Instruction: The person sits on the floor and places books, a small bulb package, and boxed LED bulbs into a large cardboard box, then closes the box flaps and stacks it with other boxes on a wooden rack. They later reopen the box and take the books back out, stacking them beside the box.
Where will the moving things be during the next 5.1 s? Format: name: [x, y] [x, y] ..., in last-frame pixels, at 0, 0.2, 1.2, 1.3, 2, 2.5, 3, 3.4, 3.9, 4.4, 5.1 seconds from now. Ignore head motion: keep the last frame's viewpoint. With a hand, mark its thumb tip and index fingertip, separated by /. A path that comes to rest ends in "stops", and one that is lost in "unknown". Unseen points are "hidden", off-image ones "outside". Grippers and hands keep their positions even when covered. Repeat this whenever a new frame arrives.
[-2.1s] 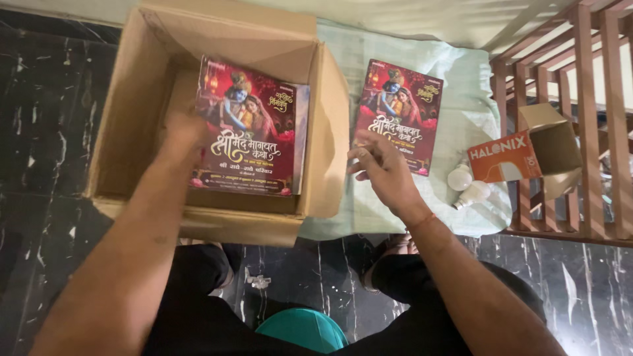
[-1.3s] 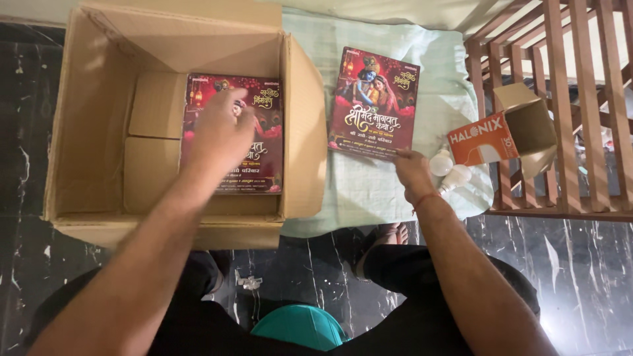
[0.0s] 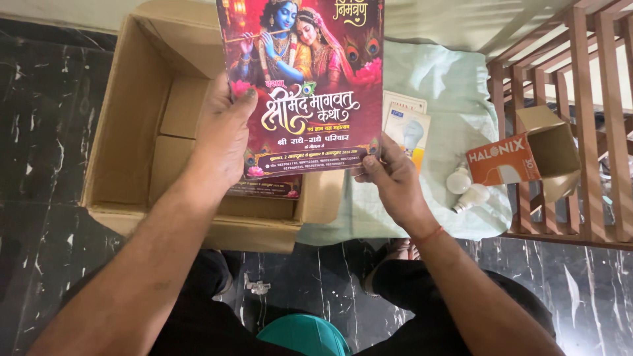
red Krishna booklet: [303, 74] [298, 74] [235, 129] [245, 129] [256, 133] stops
white and orange JPM bulb-print pad: [408, 138] [408, 138] [408, 138] [408, 138] [403, 141] [410, 78] [315, 102] [310, 106] [306, 107] [255, 98] [276, 149]
left hand: [257, 88]/[257, 66] [250, 87]/[249, 63] [200, 124]/[206, 112] [209, 127]/[220, 106] [231, 141]/[228, 136] [306, 133]/[311, 127] [284, 119]/[292, 105] [276, 119]/[283, 104] [269, 116]/[280, 100] [219, 103]/[231, 89] [257, 158]/[257, 149]
right hand: [367, 158]/[364, 130] [363, 160]/[362, 132] [368, 159]/[370, 135] [376, 159]/[384, 134] [399, 162]/[398, 161] [422, 133]/[418, 123] [353, 174]/[345, 156] [342, 182]/[333, 159] [336, 184]/[328, 161] [343, 178]/[340, 152] [363, 165]/[363, 148]

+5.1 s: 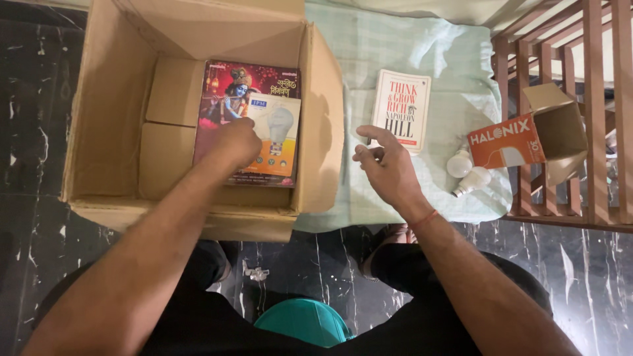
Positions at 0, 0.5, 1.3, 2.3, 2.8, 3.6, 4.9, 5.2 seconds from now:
white and orange JPM bulb-print pad: [269, 134] [271, 133] [271, 133] [271, 133] [271, 133] [269, 135] [168, 106] [169, 102]
Think & Grow Rich book: [401, 110] [401, 110] [388, 116] [111, 93] [136, 102] [109, 110] [150, 160] [150, 160]
left hand: [249, 144]/[249, 134] [287, 121]/[283, 114] [249, 91]/[255, 88] [152, 90]/[163, 75] [182, 120]/[175, 119] [213, 133]/[199, 124] [146, 99]/[137, 81] [148, 99]/[142, 81]
right hand: [359, 150]/[359, 132] [389, 131]/[422, 114] [408, 114]/[405, 122] [206, 101]/[200, 102] [193, 111]/[194, 105] [279, 155]/[271, 86] [198, 107]/[196, 103] [192, 92]/[195, 89]

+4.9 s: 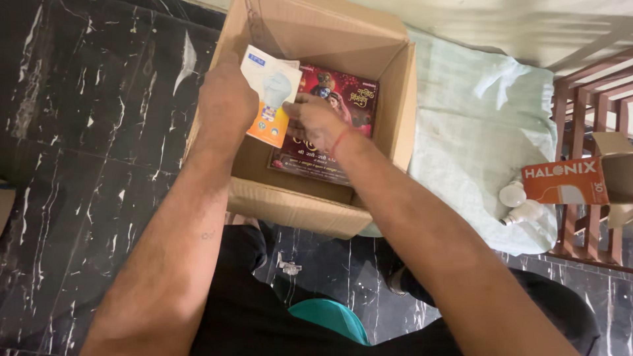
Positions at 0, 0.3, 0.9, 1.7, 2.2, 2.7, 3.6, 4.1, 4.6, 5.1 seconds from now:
large blue Microtek cardboard box: [302, 117] [302, 117] [302, 117] [306, 119] [303, 117] [311, 117] [300, 112] [306, 109] [296, 103] [301, 103]
left hand: [242, 86]/[237, 69] [245, 87]/[242, 70] [266, 71]/[257, 45] [142, 148]/[165, 168] [97, 109]/[104, 101] [255, 178]/[249, 130] [181, 149]/[192, 153] [96, 101]/[158, 114] [302, 137]/[263, 96] [317, 132]/[281, 95]
right hand: [279, 101]/[275, 98] [276, 86]/[276, 84] [410, 97]/[411, 86] [478, 136]/[466, 145] [459, 143]/[460, 120] [383, 146]/[387, 117] [368, 159]/[369, 145] [394, 133]/[387, 119] [414, 40]/[407, 55] outside/[385, 9]

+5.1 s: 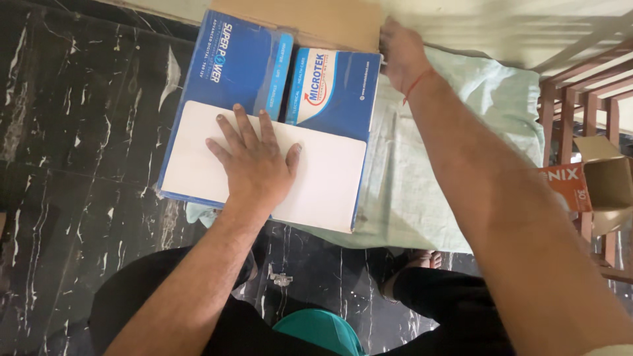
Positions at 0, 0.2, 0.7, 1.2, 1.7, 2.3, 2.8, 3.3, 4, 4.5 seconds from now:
large blue Microtek cardboard box: [277, 121] [276, 118] [278, 120] [271, 132] [271, 127] [268, 141] [271, 128] [272, 126] [274, 115] [268, 118]
left hand: [295, 148]/[258, 112] [295, 147]/[257, 111] [296, 130]/[268, 113] [272, 281]/[249, 242] [266, 179]/[267, 177] [162, 153]/[175, 134] [84, 121]/[80, 117] [114, 280]/[106, 228] [181, 154]/[133, 137] [29, 170]/[62, 142]
right hand: [384, 8]/[360, 20] outside [411, 15]/[388, 15] [396, 84]/[387, 88] [284, 143]/[284, 137] [355, 106]/[358, 97] [431, 72]/[431, 67] outside/[396, 3] [415, 82]/[408, 96] [498, 97]/[443, 88]

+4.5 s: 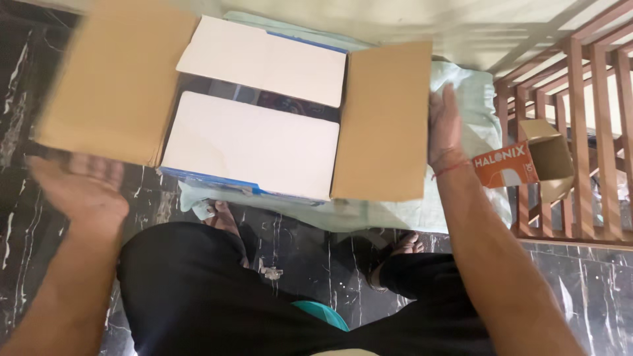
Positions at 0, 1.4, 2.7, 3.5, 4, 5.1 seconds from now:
large blue Microtek cardboard box: [255, 114] [258, 110] [458, 34] [548, 82] [564, 92] outside
left hand: [36, 158]/[65, 136] [173, 133]/[185, 144] outside outside outside/[531, 14] outside/[582, 4]
right hand: [450, 85]/[406, 81] [322, 136]/[339, 132] [526, 138]/[504, 111] [544, 191]/[542, 172] [549, 187]/[549, 169] [605, 151]/[631, 157]

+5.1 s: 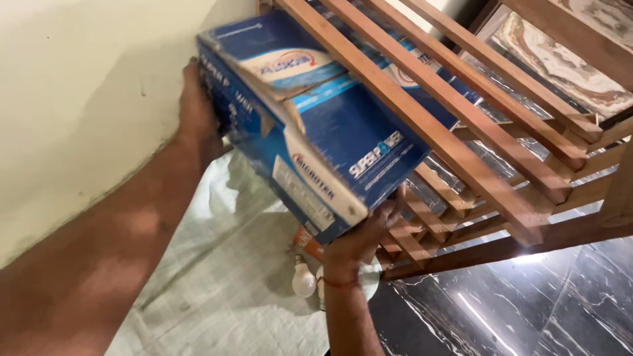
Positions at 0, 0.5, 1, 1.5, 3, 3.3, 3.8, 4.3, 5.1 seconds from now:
large blue Microtek cardboard box: [326, 119] [336, 104] [333, 107] [334, 108] [352, 109] stops
small orange Halonix box: [309, 242] [309, 242] [309, 242] [309, 242] [254, 237] outside outside outside outside
white LED bulb: [304, 280] [304, 280] [304, 280] [304, 280] [304, 280] [304, 280] [278, 286] [254, 293] hidden
left hand: [193, 59]/[240, 62] [229, 29]/[247, 39] [245, 43]/[215, 43] [245, 44]/[215, 43] outside outside outside outside outside
right hand: [361, 201]/[386, 176] [410, 163]/[409, 148] [438, 129]/[421, 113] [438, 139]/[426, 124] [270, 245]/[265, 245] outside [217, 286]/[219, 258] [250, 284]/[249, 266] outside

